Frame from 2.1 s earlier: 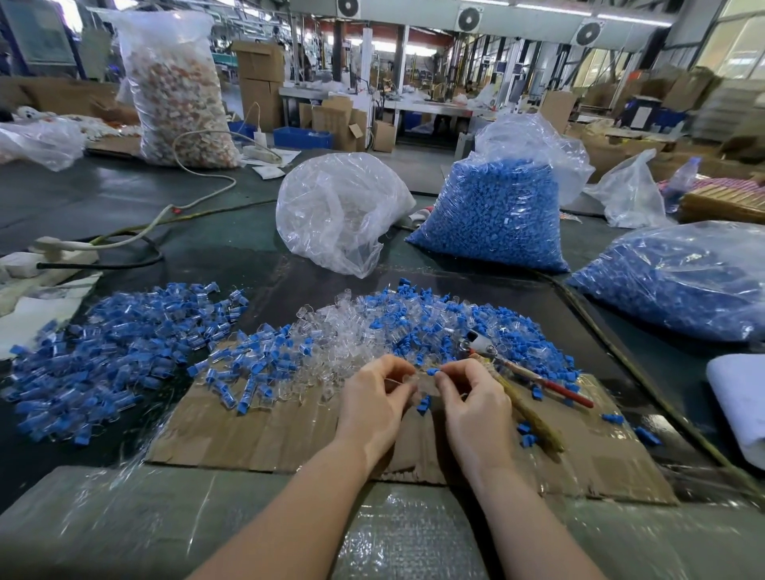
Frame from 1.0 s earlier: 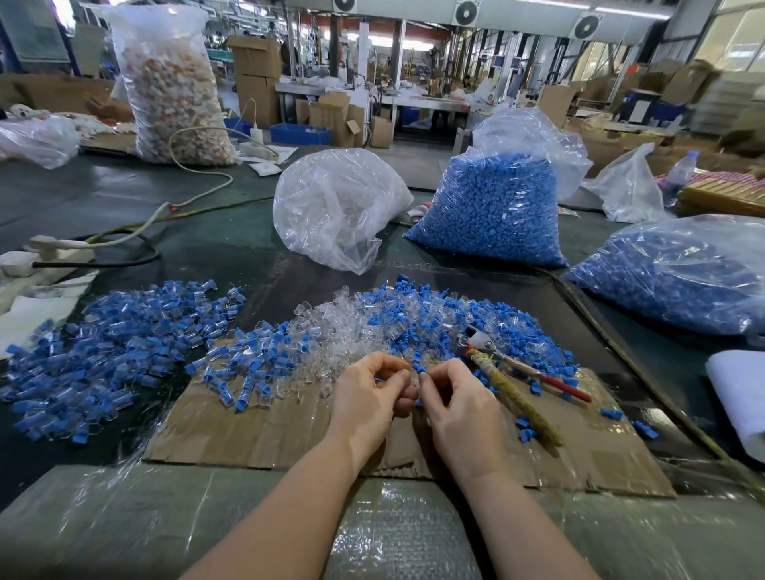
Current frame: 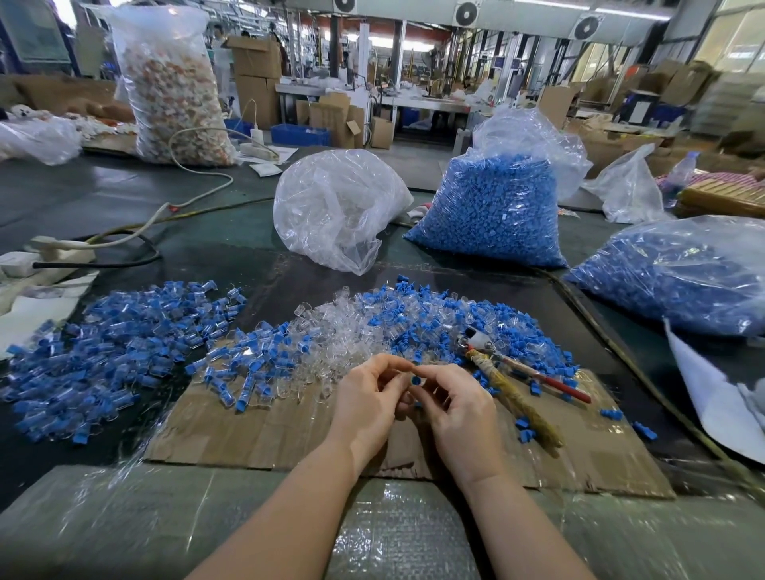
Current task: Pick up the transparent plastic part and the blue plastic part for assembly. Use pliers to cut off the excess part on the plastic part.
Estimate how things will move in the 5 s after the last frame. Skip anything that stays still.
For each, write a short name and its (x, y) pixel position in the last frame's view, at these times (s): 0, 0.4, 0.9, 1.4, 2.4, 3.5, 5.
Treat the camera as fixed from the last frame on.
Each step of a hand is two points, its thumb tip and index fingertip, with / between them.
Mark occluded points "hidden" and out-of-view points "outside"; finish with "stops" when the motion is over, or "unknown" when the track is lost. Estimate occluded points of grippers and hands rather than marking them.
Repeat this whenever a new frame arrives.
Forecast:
pliers with red and yellow handles: (509, 374) (509, 374) (497, 369) (492, 363) (428, 384) (426, 376) (504, 382)
small blue plastic part: (416, 380) (417, 382) (416, 379) (415, 373) (383, 347) hidden hidden
small transparent plastic part: (411, 377) (412, 378) (412, 373) (410, 367) (380, 341) (377, 339) hidden
left hand: (407, 376)/(419, 371) (410, 376)/(417, 372) (409, 374)/(417, 371) (406, 370)/(413, 367) (373, 341)/(376, 344) (365, 340)/(370, 338) (421, 381)/(424, 366)
right hand: (411, 386)/(409, 367) (412, 388)/(407, 369) (495, 385)/(525, 356) (486, 367)/(513, 360) (434, 419)/(429, 410) (412, 408)/(403, 390) (463, 364)/(454, 359)

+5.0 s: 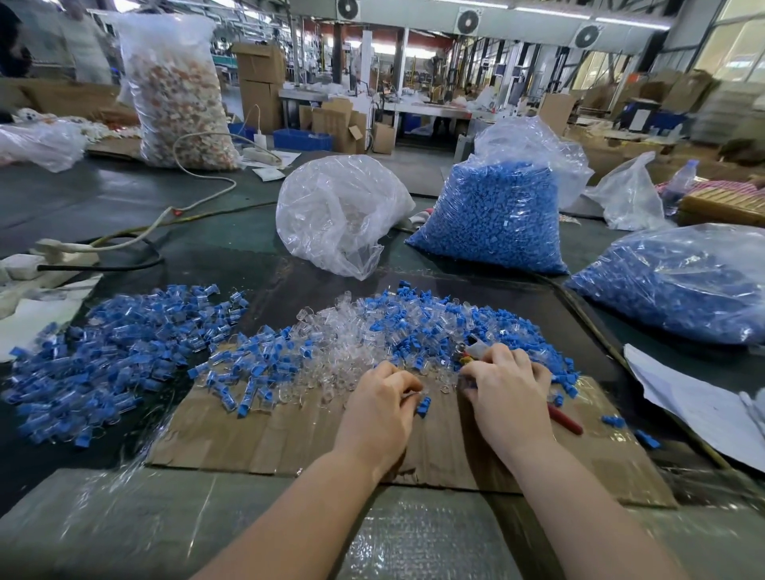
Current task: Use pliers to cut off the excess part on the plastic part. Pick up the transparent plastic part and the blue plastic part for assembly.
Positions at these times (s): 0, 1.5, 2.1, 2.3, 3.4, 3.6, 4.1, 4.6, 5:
left hand: (423, 387)/(426, 371) (416, 387)/(418, 385) (421, 388)/(417, 394) (416, 384)/(414, 390) (409, 389)/(416, 385) (408, 390)/(413, 385) (406, 383)/(417, 384) (415, 392)/(419, 389) (416, 390)/(416, 388)
right hand: (465, 370)/(456, 365) (414, 378)/(417, 372) (415, 392)/(418, 391) (427, 386)/(426, 387) (425, 389)/(429, 399) (420, 392)/(426, 403) (414, 399)/(417, 385) (408, 402)/(412, 387) (480, 377)/(518, 359)

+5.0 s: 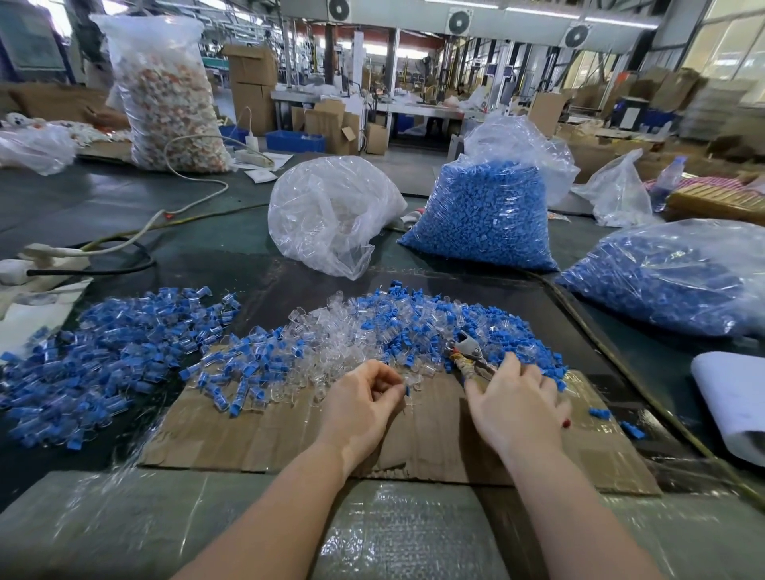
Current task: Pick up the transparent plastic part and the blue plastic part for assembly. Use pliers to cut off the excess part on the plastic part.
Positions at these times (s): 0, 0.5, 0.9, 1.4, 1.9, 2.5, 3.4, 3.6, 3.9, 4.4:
pliers with red and yellow handles: (478, 372) (476, 368) (436, 366) (430, 378) (430, 378) (428, 370) (456, 369) (466, 370) (477, 375) (477, 375)
small blue plastic part: (406, 390) (404, 377) (397, 353) (387, 344) (386, 344) hidden hidden hidden hidden hidden
small transparent plastic part: (404, 384) (400, 373) (393, 342) (383, 341) (382, 341) (383, 340) hidden hidden hidden hidden
left hand: (406, 386)/(406, 385) (400, 376)/(400, 371) (393, 343)/(394, 342) (380, 346)/(383, 347) (378, 340)/(382, 339) (377, 336)/(380, 337) (383, 396)/(356, 387) (369, 408)/(361, 389) (362, 388)/(367, 378) (375, 381)/(373, 376)
right hand: (469, 373)/(507, 354) (473, 374)/(497, 375) (430, 363)/(433, 386) (441, 414)/(423, 400) (435, 411)/(423, 389) (424, 402)/(413, 393) (442, 377)/(467, 348) (427, 369)/(443, 331) (380, 371)/(373, 366) (384, 372)/(381, 375)

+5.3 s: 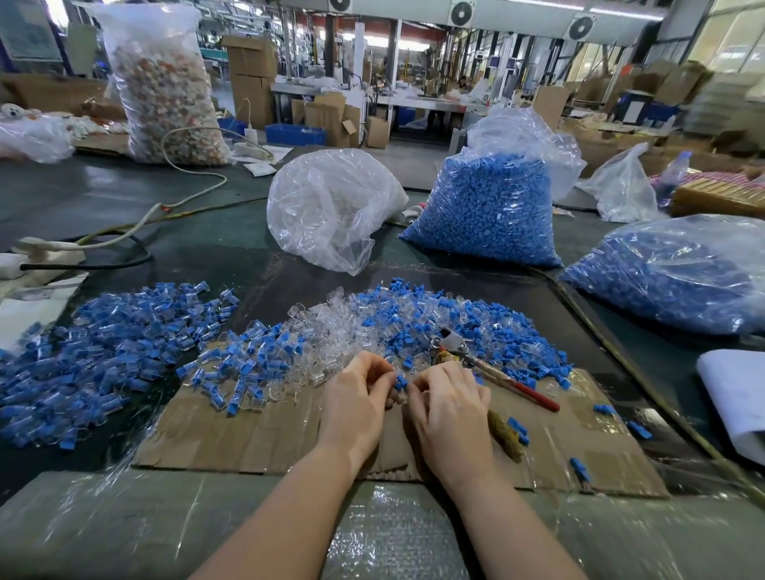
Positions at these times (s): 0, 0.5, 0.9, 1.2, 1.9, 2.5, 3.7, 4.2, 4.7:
pliers with red and yellow handles: (485, 375) (485, 375) (485, 375) (485, 375) (485, 375) (468, 370) (428, 386) (424, 380) (466, 367)
small blue plastic part: (402, 381) (406, 386) (403, 384) (402, 383) (400, 382) (397, 365) (386, 354) hidden hidden
small transparent plastic part: (394, 374) (398, 382) (398, 380) (397, 379) (397, 377) (394, 360) (382, 350) (380, 350) (323, 328)
left hand: (391, 373)/(399, 374) (398, 380)/(406, 384) (392, 379)/(402, 377) (391, 379)/(404, 374) (395, 376)/(399, 372) (391, 363)/(394, 359) (377, 356)/(380, 353) (374, 354)/(376, 352) (319, 325)/(324, 316)
right hand: (409, 386)/(416, 393) (409, 386)/(418, 397) (406, 381)/(412, 390) (401, 392)/(401, 379) (423, 373)/(433, 346) (460, 378)/(487, 362) (435, 409)/(418, 403) (417, 409)/(408, 384) (458, 375)/(477, 337)

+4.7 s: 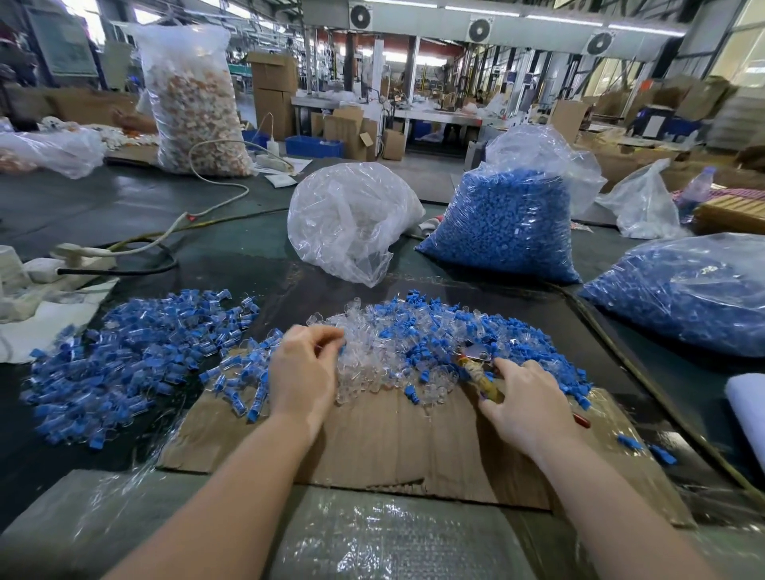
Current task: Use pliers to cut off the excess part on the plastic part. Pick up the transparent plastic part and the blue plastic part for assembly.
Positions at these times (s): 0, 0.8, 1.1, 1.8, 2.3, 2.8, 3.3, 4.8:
pliers with red and yellow handles: (484, 383) (502, 393) (502, 393) (502, 393) (502, 393) (502, 393) (502, 393) (486, 387)
left hand: (338, 336)/(344, 327) (395, 375)/(399, 359) (393, 379)/(390, 347) (390, 381)/(395, 372) (414, 377)/(419, 369) (406, 385)/(411, 382) (411, 388)/(420, 386) (406, 383)/(412, 380)
right hand: (475, 390)/(494, 352) (412, 375)/(412, 367) (414, 382)/(403, 379) (420, 393)/(414, 388) (434, 384)/(427, 383) (425, 385)/(425, 392) (418, 391)/(425, 403) (485, 398)/(509, 380)

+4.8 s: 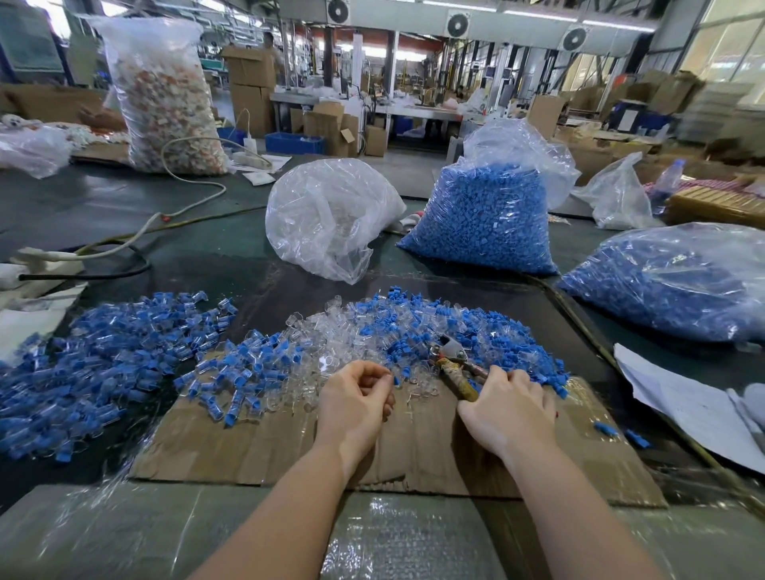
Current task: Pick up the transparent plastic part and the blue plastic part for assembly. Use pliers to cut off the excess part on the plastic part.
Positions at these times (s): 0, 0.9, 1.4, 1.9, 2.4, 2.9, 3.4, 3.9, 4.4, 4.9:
pliers with red and yellow handles: (466, 380) (432, 381) (432, 394) (433, 395) (432, 399) (458, 369) (461, 377) (462, 375) (489, 387) (489, 387)
small blue plastic part: (394, 381) (389, 364) (386, 365) (387, 365) (386, 367) (342, 351) hidden hidden hidden hidden
small transparent plastic part: (391, 377) (386, 360) (382, 361) (382, 362) (382, 364) (338, 348) hidden hidden hidden hidden
left hand: (387, 380)/(393, 377) (383, 362)/(386, 361) (380, 364)/(384, 363) (380, 365)/(384, 363) (379, 366)/(384, 365) (336, 350)/(340, 347) (298, 343)/(299, 330) (413, 388)/(416, 372) (401, 383)/(399, 369) (388, 380)/(399, 383)
right hand: (466, 392)/(489, 372) (428, 386)/(441, 407) (439, 423)/(420, 412) (439, 421)/(425, 407) (427, 405)/(424, 408) (451, 389)/(460, 346) (447, 378)/(469, 342) (441, 378)/(462, 345) (406, 365)/(396, 353) (415, 365)/(401, 365)

